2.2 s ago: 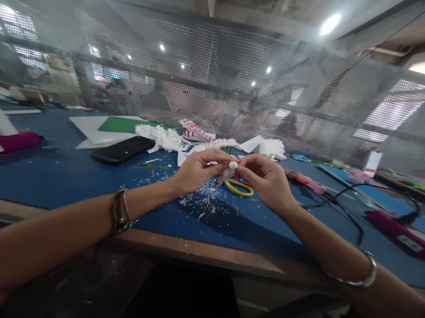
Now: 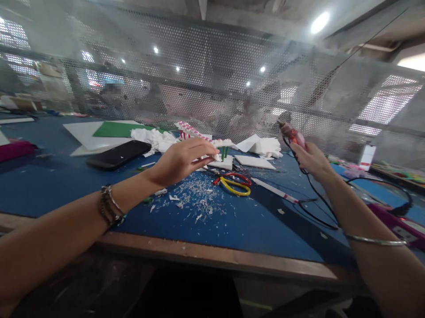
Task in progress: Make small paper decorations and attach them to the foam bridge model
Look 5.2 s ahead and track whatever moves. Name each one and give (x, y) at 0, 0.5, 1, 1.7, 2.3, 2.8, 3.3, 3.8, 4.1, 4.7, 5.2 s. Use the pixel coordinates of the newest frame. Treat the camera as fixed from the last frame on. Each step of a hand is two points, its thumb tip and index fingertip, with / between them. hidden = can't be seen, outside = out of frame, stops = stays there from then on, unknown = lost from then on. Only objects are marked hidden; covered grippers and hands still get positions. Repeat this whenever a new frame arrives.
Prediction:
small white tissue paper bud: (217, 158) (214, 155) (216, 157) (216, 157) (216, 157) (219, 164) (225, 174) (227, 180) (228, 180) (228, 178) (229, 174)
pink hot glue gun: (294, 137) (256, 135) (254, 137) (254, 138) (284, 157) (295, 174) (303, 177) stops
left hand: (213, 160)/(218, 159) (214, 159)/(214, 157) (214, 159)/(215, 158) (213, 158)/(214, 155) (214, 160)/(213, 156) (218, 166)/(217, 163) (225, 176)/(226, 173) (227, 179)/(229, 177) (229, 178)/(231, 176) (224, 175)/(238, 171) (227, 178)/(238, 171)
right hand: (290, 145)/(297, 155) (259, 153)/(264, 138) (259, 155)/(261, 138) (259, 153)/(261, 140) (282, 162)/(285, 166) (289, 164)/(303, 169) (223, 186)/(224, 178) (229, 177)/(229, 179) (229, 176)/(230, 180) (232, 176)/(236, 176) (232, 176)/(239, 176)

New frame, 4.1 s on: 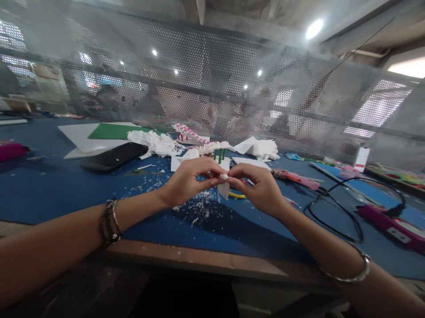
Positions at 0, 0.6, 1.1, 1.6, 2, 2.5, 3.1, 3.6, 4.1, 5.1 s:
small white tissue paper bud: (224, 183) (224, 181) (225, 177) (223, 176) (224, 177) (224, 176) (225, 180) (223, 181) (221, 182) (215, 180)
left hand: (225, 181)/(227, 179) (220, 178)/(233, 174) (223, 181)/(234, 174) (222, 180)/(225, 152) (223, 181)/(228, 155) (221, 181)/(228, 159) (224, 184)/(229, 159) (224, 184)/(227, 158) (222, 183)/(226, 160) (220, 175)/(224, 160)
right hand: (225, 179)/(226, 182) (228, 179)/(232, 179) (228, 179)/(235, 178) (237, 170)/(233, 172) (239, 172)/(245, 188) (235, 176)/(230, 180) (223, 186)/(220, 181) (231, 179)/(218, 180) (224, 182)/(219, 180) (237, 166)/(235, 181)

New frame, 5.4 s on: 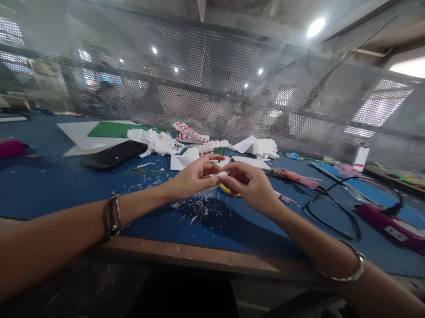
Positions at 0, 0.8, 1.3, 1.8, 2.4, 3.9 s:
small white tissue paper bud: (220, 177) (220, 179) (216, 182) (215, 184) stops
left hand: (223, 180)/(226, 161) (223, 180)/(223, 167) (226, 179)/(219, 171) (227, 179)/(220, 171) (226, 182)/(222, 174) (223, 177)/(222, 167)
right hand: (221, 179)/(220, 174) (221, 180)/(212, 175) (222, 177)/(207, 173) (221, 181)/(206, 172) (228, 183)/(206, 174) (232, 170)/(233, 188)

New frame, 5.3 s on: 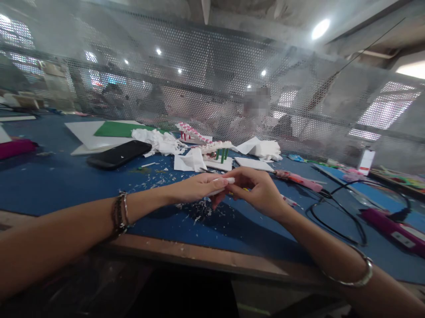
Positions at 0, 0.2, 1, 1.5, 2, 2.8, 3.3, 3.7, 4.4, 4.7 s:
small white tissue paper bud: (227, 181) (225, 182) (228, 181) (229, 180) (228, 179) (225, 184) (225, 185) (216, 174) (214, 162) (210, 159)
scissors with yellow and red handles: (240, 195) (240, 195) (240, 195) (240, 195) (240, 195) (240, 195) (240, 195) (240, 195) (236, 178) (245, 172)
left hand: (233, 182)/(224, 198) (232, 183)/(232, 200) (230, 178)/(219, 193) (232, 179)/(222, 192) (230, 177)/(220, 191) (231, 178)/(232, 198) (230, 180)/(226, 196) (222, 170)/(220, 177) (219, 166)/(219, 174) (213, 156)/(212, 169)
right hand: (225, 187)/(223, 181) (227, 182)/(224, 182) (227, 187)/(223, 182) (229, 189)/(227, 179) (227, 186)/(232, 183) (226, 185)/(232, 186) (226, 189)/(231, 186) (234, 182)/(236, 180) (243, 183)/(244, 184) (235, 174)/(240, 180)

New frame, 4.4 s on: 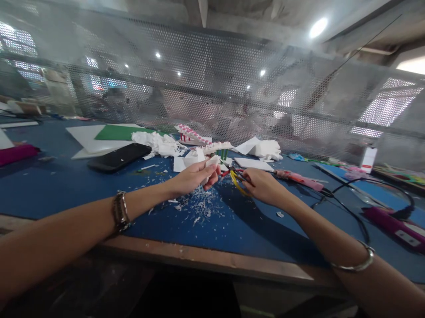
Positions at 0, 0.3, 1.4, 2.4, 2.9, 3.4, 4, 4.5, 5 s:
small white tissue paper bud: (212, 163) (208, 160) (215, 158) (202, 170) (214, 172) (213, 161) (205, 166) (207, 160) (208, 159)
scissors with yellow and red handles: (235, 178) (243, 172) (235, 183) (237, 178) (241, 172) (241, 172) (241, 172) (235, 181) (234, 186)
left hand: (218, 167)/(217, 175) (211, 157)/(210, 170) (215, 161)/(217, 169) (205, 158)/(214, 155) (215, 167)/(223, 157) (215, 159)/(219, 164) (209, 166)/(207, 170) (212, 155)/(205, 166) (213, 163)/(209, 165)
right hand: (243, 183)/(243, 185) (234, 174)/(239, 181) (222, 201)/(233, 187) (225, 191)/(231, 183) (230, 182)/(236, 181) (229, 184)/(235, 179) (230, 183)/(239, 180) (223, 202)/(233, 182) (218, 198)/(233, 188)

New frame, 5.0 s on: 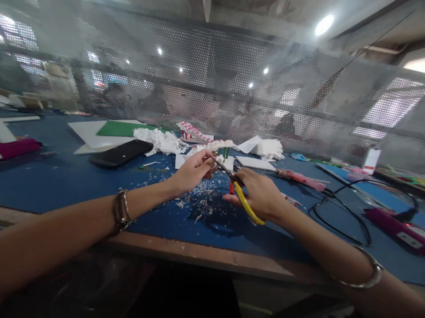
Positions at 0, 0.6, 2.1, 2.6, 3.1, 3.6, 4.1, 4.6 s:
small white tissue paper bud: (211, 156) (211, 159) (214, 171) (217, 171) (221, 171) (212, 173) (205, 174) (208, 172)
scissors with yellow and red handles: (236, 185) (235, 183) (233, 185) (236, 186) (233, 186) (241, 177) (240, 184) (240, 187)
left hand: (215, 160)/(212, 163) (217, 164)/(215, 174) (216, 171)/(215, 178) (216, 172)/(217, 179) (219, 175)/(217, 185) (221, 176)/(220, 186) (201, 174)/(207, 169) (208, 173)/(214, 175)
right hand: (220, 196)/(235, 186) (221, 184)/(238, 196) (217, 187)/(236, 197) (218, 186)/(237, 198) (216, 188)/(234, 193) (225, 176)/(241, 191) (238, 186)/(249, 191) (246, 191)/(249, 192)

